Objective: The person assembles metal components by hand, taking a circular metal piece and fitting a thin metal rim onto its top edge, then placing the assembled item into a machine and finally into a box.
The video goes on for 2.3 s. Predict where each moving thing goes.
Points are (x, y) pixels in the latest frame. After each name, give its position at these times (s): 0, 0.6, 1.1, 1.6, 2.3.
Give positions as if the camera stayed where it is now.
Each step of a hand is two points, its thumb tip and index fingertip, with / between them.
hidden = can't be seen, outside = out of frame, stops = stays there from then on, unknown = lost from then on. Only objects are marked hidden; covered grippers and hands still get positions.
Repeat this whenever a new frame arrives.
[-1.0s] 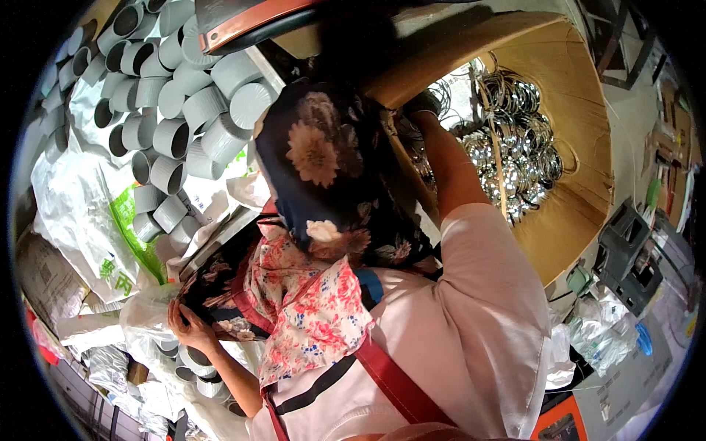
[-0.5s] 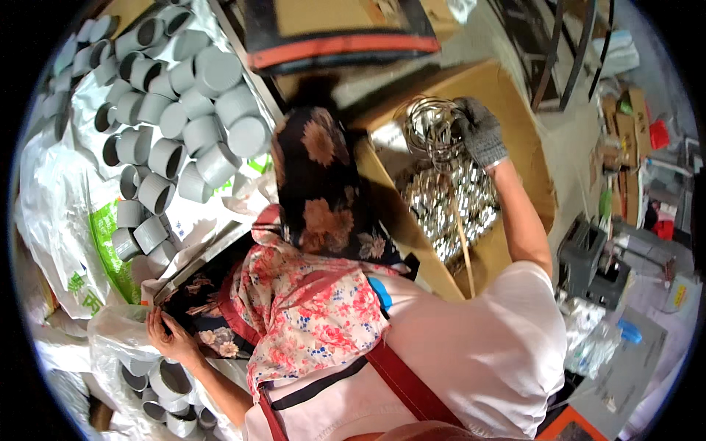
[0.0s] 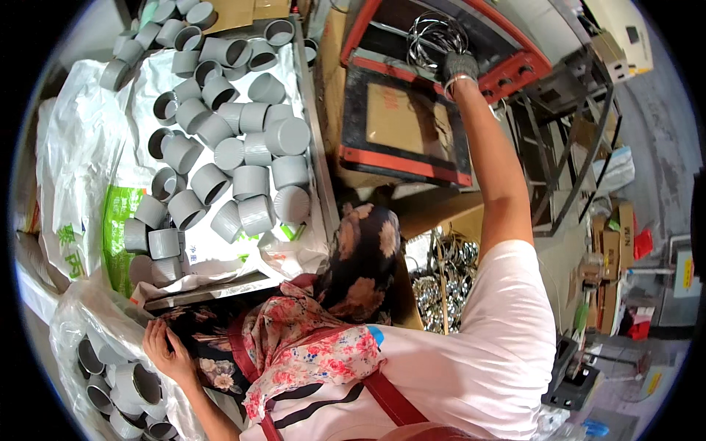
bunch of shiny metal rings: (436, 42) (405, 19) stops
left hand: (166, 331)/(163, 325) (164, 329)/(160, 322) (168, 322)/(164, 315) (136, 233)/(132, 233) (125, 237)/(126, 237)
right hand: (446, 58)/(452, 61) (449, 24)/(457, 26) (432, 51)/(438, 44) (480, 47)/(480, 37) (470, 48)/(474, 49)

